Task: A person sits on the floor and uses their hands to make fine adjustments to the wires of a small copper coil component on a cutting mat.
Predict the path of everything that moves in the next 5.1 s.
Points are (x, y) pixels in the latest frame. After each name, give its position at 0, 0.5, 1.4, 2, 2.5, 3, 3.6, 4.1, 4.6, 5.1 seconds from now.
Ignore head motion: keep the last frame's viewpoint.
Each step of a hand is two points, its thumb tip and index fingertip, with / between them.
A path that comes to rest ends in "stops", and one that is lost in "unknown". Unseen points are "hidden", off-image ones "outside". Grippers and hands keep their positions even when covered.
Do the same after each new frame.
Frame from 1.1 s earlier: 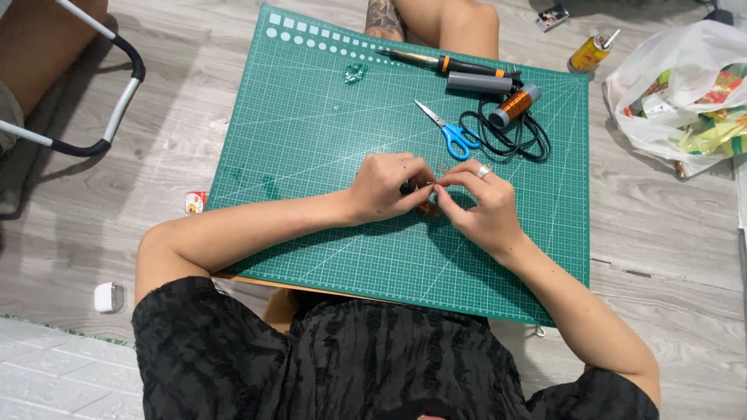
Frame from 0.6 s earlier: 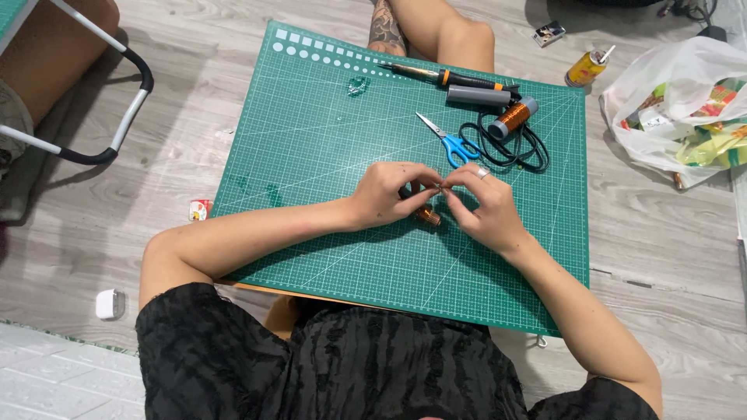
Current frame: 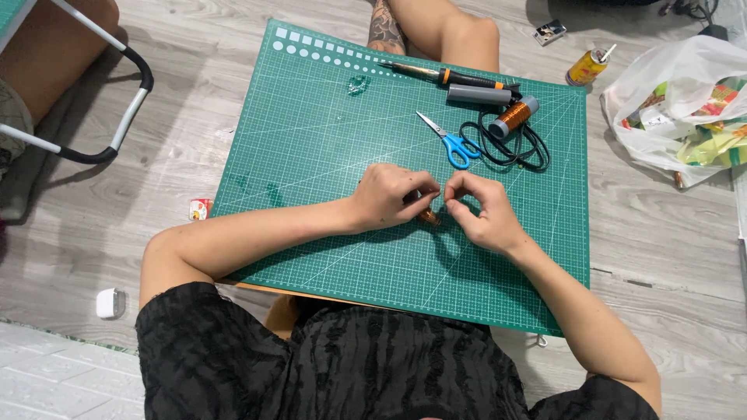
right hand: (446, 201)/(444, 202) (448, 192)/(448, 196) (444, 209)/(439, 214) (438, 221)/(435, 231) (447, 224)/(427, 242) (482, 185)/(463, 182) (480, 176)/(463, 177) (485, 167)/(480, 162) (526, 160)/(520, 153) (475, 182)/(478, 185)

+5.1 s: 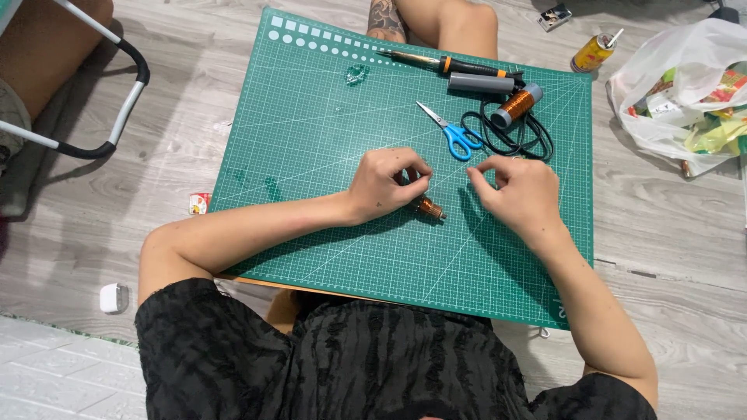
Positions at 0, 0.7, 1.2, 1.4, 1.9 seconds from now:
right hand: (477, 172)/(481, 176) (491, 166)/(492, 173) (513, 158)/(525, 165) (512, 163)/(534, 164) (458, 178)/(458, 165)

